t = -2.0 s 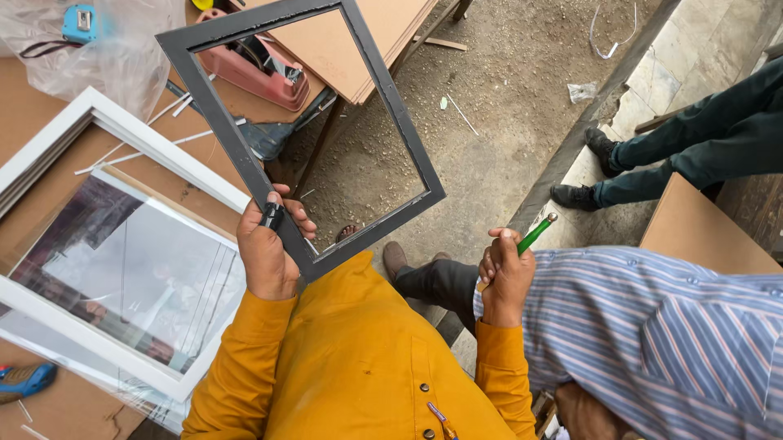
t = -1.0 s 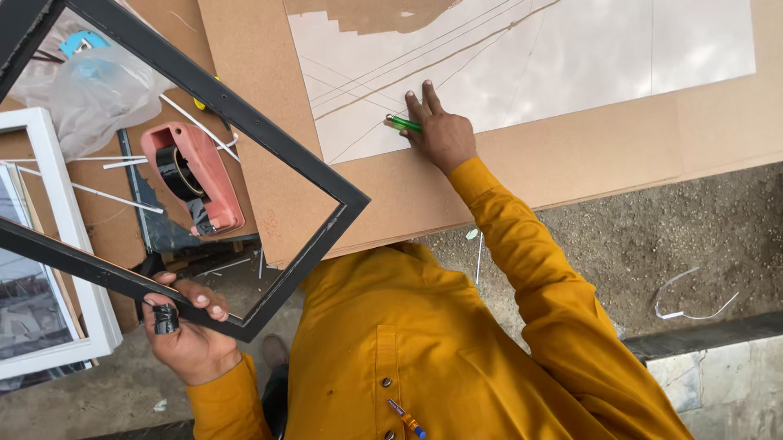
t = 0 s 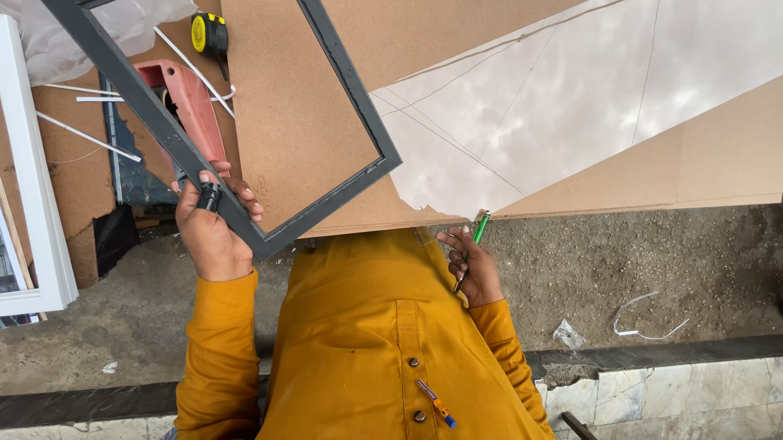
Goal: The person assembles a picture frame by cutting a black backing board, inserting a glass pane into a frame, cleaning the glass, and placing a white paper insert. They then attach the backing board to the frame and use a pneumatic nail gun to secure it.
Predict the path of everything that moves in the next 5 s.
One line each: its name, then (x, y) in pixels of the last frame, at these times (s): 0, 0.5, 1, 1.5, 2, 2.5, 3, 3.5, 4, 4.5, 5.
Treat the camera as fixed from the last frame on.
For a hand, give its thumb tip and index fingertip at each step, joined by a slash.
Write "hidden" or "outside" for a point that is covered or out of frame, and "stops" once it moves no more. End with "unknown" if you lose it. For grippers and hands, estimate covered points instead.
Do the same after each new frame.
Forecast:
black picture frame: (226, 86) (181, 124) (387, 124) (398, 108) (401, 108) (401, 105) (403, 108) (412, 108) stops
green glass cutter: (473, 244) (503, 245) (442, 208) (481, 189) (566, 152) (569, 129) (504, 28) (496, 24) (503, 15) (496, 19) (498, 21)
large glass sheet: (575, 104) (546, 111) (525, 87) (528, 77) (533, 79) (544, 65) (546, 70) (525, 64) (519, 61) (511, 64) (511, 72)
left hand: (198, 171)/(221, 169) (168, 216)/(191, 211) (336, 156)/(353, 161) (356, 151)/(360, 151) (355, 149)/(357, 142) (360, 142)/(359, 137) (366, 145)/(359, 156) (378, 147)/(361, 171) stops
right hand: (468, 231)/(455, 234) (488, 230)/(483, 239) (429, 194)/(424, 198) (463, 182)/(453, 199) (552, 138)/(539, 147) (563, 107)/(536, 119) (486, 26)/(476, 11) (473, 16)/(471, 6) (484, 7)/outside (477, 6)/outside (480, 6)/outside

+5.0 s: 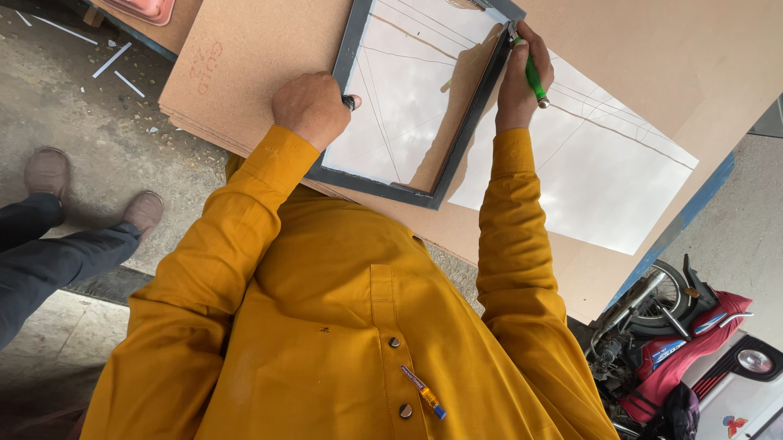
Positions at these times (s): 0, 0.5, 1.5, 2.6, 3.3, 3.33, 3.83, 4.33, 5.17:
black picture frame: (415, 90) (413, 91) (412, 99) (401, 112) (401, 122) (401, 123) (405, 115) (404, 115) (372, 77)
green glass cutter: (530, 70) (530, 69) (513, 106) (473, 186) (447, 244) (447, 246) (474, 253) (459, 214) (519, 200)
large glass sheet: (520, 128) (518, 131) (517, 136) (510, 156) (509, 170) (510, 171) (522, 173) (524, 171) (602, 183)
left hand: (358, 102)/(324, 110) (358, 100)/(325, 107) (358, 97)/(324, 104) (353, 94)/(327, 100) (347, 97)/(329, 105) (347, 97)/(329, 105) (357, 102)/(325, 99) (355, 104)/(324, 107) (312, 35)/(287, 12)
right hand: (527, 44)/(520, 23) (524, 45)/(515, 30) (508, 85)/(499, 69) (469, 166)/(464, 149) (443, 218)/(439, 199) (442, 219)/(438, 200) (472, 235)/(466, 216) (461, 199)/(456, 197) (507, 184)/(493, 178)

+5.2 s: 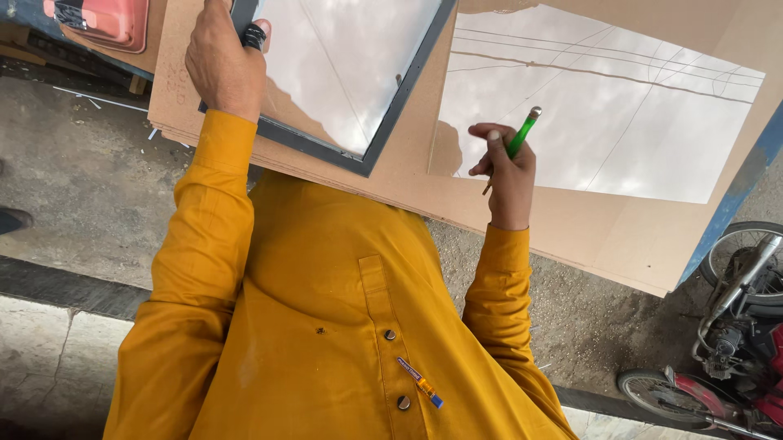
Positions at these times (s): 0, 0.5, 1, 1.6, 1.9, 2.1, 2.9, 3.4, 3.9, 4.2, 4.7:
black picture frame: (333, 55) (357, 32) (329, 66) (342, 67) (349, 66) (355, 73) (340, 74) (323, 62) (246, 166) (163, 184) outside
green glass cutter: (514, 147) (499, 86) (432, 131) (488, 108) (521, 49) (492, 111) (468, 103) (467, 95) (402, 105) (415, 35) outside
small cut glass pane: (335, 55) (356, 28) (329, 66) (342, 67) (349, 66) (355, 73) (340, 74) (323, 62) (246, 166) (163, 184) outside
right hand: (494, 132)/(481, 131) (471, 90)/(481, 103) (421, 132)/(442, 146) (470, 88)/(452, 82) (512, 31)/(486, 31) (476, 99)/(463, 88) (438, 110)/(458, 116) (427, 100)/(444, 91) (374, 123)/(382, 109) (421, 55)/(422, 12) outside

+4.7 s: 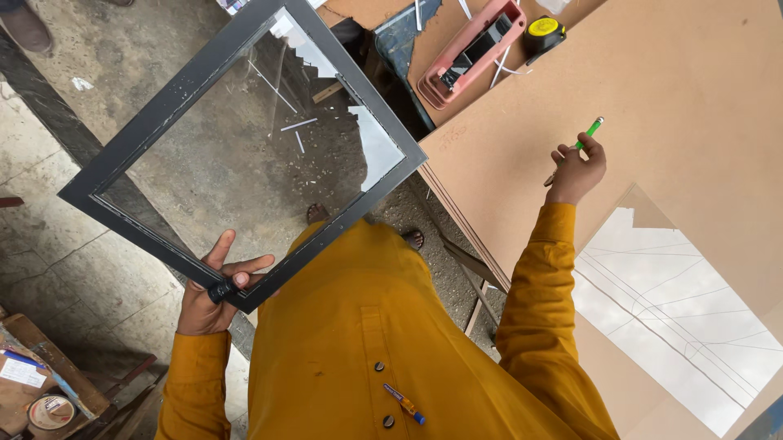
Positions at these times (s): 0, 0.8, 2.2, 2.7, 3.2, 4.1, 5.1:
black picture frame: (245, 147) outside outside outside outside outside outside
green glass cutter: (575, 150) (559, 138) stops
small cut glass pane: (245, 147) outside outside outside outside outside outside
left hand: (230, 279)/(230, 233) (78, 115)/(77, 67) outside outside outside outside outside
right hand: (577, 149)/(579, 136) outside outside outside outside outside outside

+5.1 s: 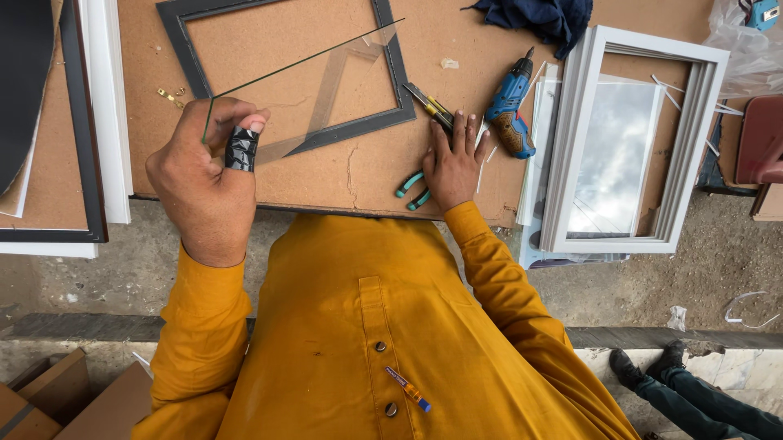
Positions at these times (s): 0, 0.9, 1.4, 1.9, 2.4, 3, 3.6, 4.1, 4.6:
small cut glass pane: (306, 98) (286, 80) (289, 95) (299, 98) (295, 99) (261, 84) (315, 100) (325, 64) (244, 72)
dark blue cloth: (538, 17) outside (282, 16) (332, 96) (400, 107) (360, 61) (365, 71) (448, 91) (310, 57)
teal-handled pliers: (422, 183) (456, 159) stops
left hand: (259, 113)/(248, 111) (257, 4)/(252, 53) (331, 35)/(286, 46) (330, 68)/(332, 28) (205, 17)/outside outside (312, 66)/(318, 29) (224, 14)/outside (112, 45)/outside
right hand: (433, 151)/(435, 121) outside (325, 97)/(304, 51) (306, 118)/(313, 110) (412, 118)/(402, 98) (368, 96)/(367, 79) (308, 117)/(311, 102) (441, 102)/(438, 83) (322, 70)/(315, 57)

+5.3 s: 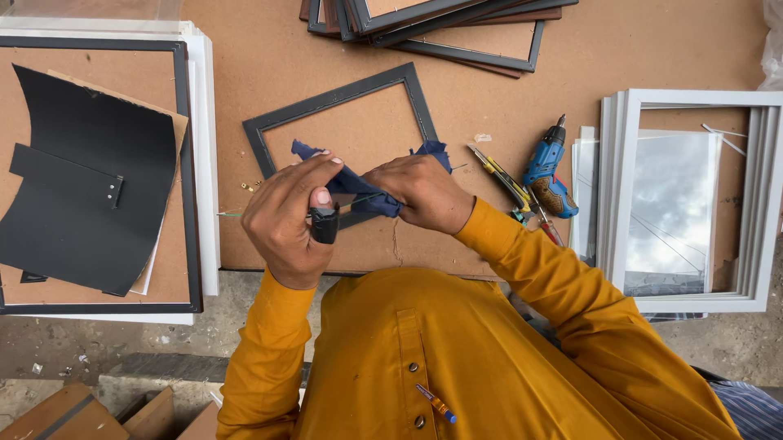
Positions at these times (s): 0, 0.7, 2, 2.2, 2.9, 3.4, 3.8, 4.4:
small cut glass pane: (343, 196) (298, 193) (298, 218) (342, 207) (354, 212) (295, 186) (307, 201) (317, 198)
dark blue cloth: (365, 183) (298, 232) (331, 220) (352, 209) (341, 212) (328, 208) (301, 126) (325, 179)
left hand: (323, 179)/(332, 161) (204, 218)/(208, 158) (158, 254)/(166, 201) (225, 328)/(159, 260) (297, 227)/(306, 190) (251, 229)/(230, 179) (233, 250)/(229, 194) (286, 216)/(272, 194)
right hand: (385, 198)/(374, 188) (320, 294)/(299, 225) (354, 237)/(340, 226) (369, 224)/(371, 211) (373, 199)/(368, 193) (345, 215)/(331, 187) (299, 154)/(294, 114) (332, 189)/(328, 163)

